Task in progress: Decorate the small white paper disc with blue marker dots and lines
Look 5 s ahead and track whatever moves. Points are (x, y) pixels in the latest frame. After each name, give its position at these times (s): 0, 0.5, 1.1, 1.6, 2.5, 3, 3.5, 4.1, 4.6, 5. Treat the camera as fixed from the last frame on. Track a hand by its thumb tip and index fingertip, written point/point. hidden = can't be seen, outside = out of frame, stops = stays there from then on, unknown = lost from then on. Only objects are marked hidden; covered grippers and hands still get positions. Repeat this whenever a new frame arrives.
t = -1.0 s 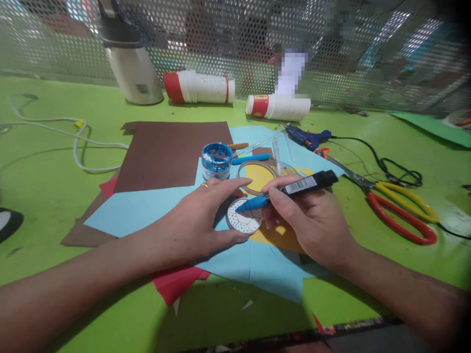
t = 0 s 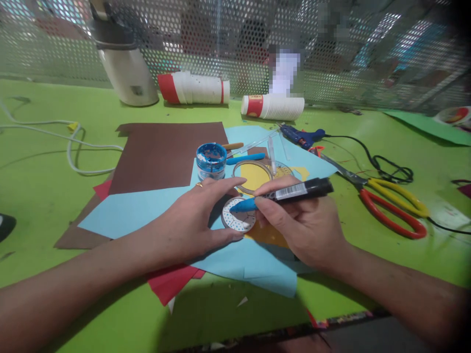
black marker with blue tip: (283, 195) (286, 187) (284, 187) (283, 188) (284, 189) (299, 184) (288, 190) (286, 194) (286, 194) (283, 192)
right hand: (258, 198)/(260, 196) (265, 186)/(265, 193) (264, 188)/(264, 192) (262, 189)/(263, 194) (261, 191)/(263, 195) (272, 186)/(273, 187) (264, 192)/(264, 195) (263, 195)/(266, 198) (262, 196)/(264, 196) (256, 194)/(265, 194)

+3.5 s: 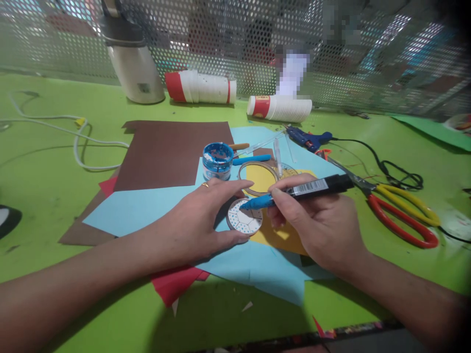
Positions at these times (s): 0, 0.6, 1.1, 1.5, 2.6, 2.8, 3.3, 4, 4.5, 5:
black marker with blue tip: (297, 193) (295, 197) (294, 197) (292, 195) (313, 193) (302, 197) (301, 203) (295, 204) (296, 207) (295, 212)
right hand: (271, 194)/(271, 197) (270, 197)/(273, 201) (269, 198)/(271, 199) (263, 196)/(272, 196) (281, 190)/(287, 197) (275, 197)/(275, 197) (274, 202)/(271, 202) (268, 205)/(267, 205) (263, 208)/(268, 210) (265, 214)/(272, 216)

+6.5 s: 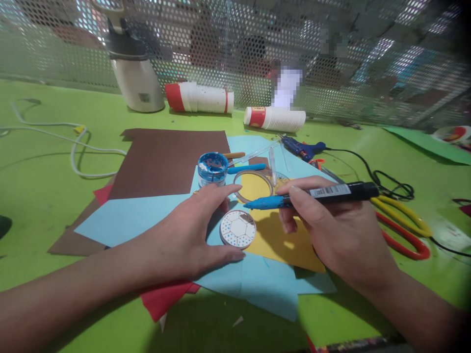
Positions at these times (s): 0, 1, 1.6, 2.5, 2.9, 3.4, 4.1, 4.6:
black marker with blue tip: (311, 197) (352, 152) (226, 144) (227, 145) (331, 131) (288, 192) (277, 198) (281, 205)
left hand: (241, 250)/(240, 190) (233, 244)/(242, 194) (234, 247)/(248, 207) (235, 244)/(247, 207) (235, 243)/(243, 199) (239, 246)/(242, 195) stops
right hand: (290, 193)/(280, 197) (333, 150)/(329, 153) (215, 150)/(216, 151) (213, 144)/(218, 149) (339, 103)/(326, 130) (296, 171)/(278, 184) (267, 189)/(269, 200) (261, 204)/(259, 209)

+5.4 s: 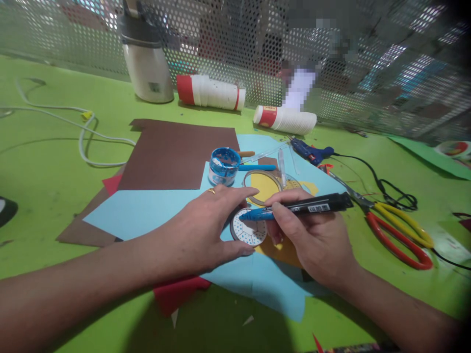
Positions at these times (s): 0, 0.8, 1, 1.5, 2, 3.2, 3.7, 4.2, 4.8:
black marker with blue tip: (296, 208) (293, 206) (293, 205) (330, 200) (303, 207) (296, 204) (296, 205) (322, 206) (323, 205)
right hand: (271, 207)/(268, 209) (267, 203)/(269, 211) (267, 202)/(267, 211) (297, 193)/(291, 200) (274, 207)/(272, 209) (268, 203)/(269, 209) (262, 205)/(269, 212) (290, 197)/(293, 211) (298, 204)/(290, 200)

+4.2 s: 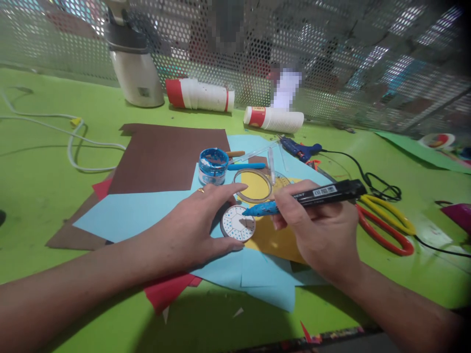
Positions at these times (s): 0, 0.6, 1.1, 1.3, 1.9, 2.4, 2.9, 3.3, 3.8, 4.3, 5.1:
black marker with blue tip: (302, 198) (304, 198) (289, 198) (288, 196) (287, 197) (286, 196) (284, 195) (284, 197) (300, 195) (301, 197) (285, 200)
right hand: (273, 191)/(278, 205) (282, 198)/(274, 195) (266, 201)/(263, 200) (265, 200)/(264, 199) (262, 201)/(261, 200) (262, 200)/(261, 199) (258, 199)/(260, 200) (256, 200)/(261, 203) (270, 196)/(272, 198) (275, 198)/(270, 191) (260, 204)/(257, 203)

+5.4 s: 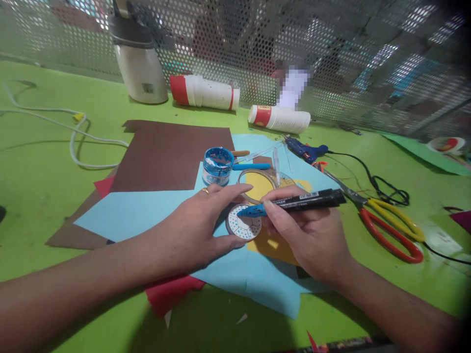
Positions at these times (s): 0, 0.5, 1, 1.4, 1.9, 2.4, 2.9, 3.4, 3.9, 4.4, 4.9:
black marker with blue tip: (291, 204) (291, 204) (291, 212) (292, 211) (318, 206) (296, 210) (293, 210) (292, 214) (309, 206) (297, 212) (296, 209)
right hand: (265, 205)/(263, 207) (263, 206)/(262, 208) (257, 214)/(259, 214) (260, 215)/(259, 215) (280, 206)/(281, 205) (267, 211)/(267, 210) (261, 211)/(264, 211) (258, 216)/(263, 217) (276, 203)/(279, 207) (268, 211)/(268, 210) (266, 209)/(266, 211)

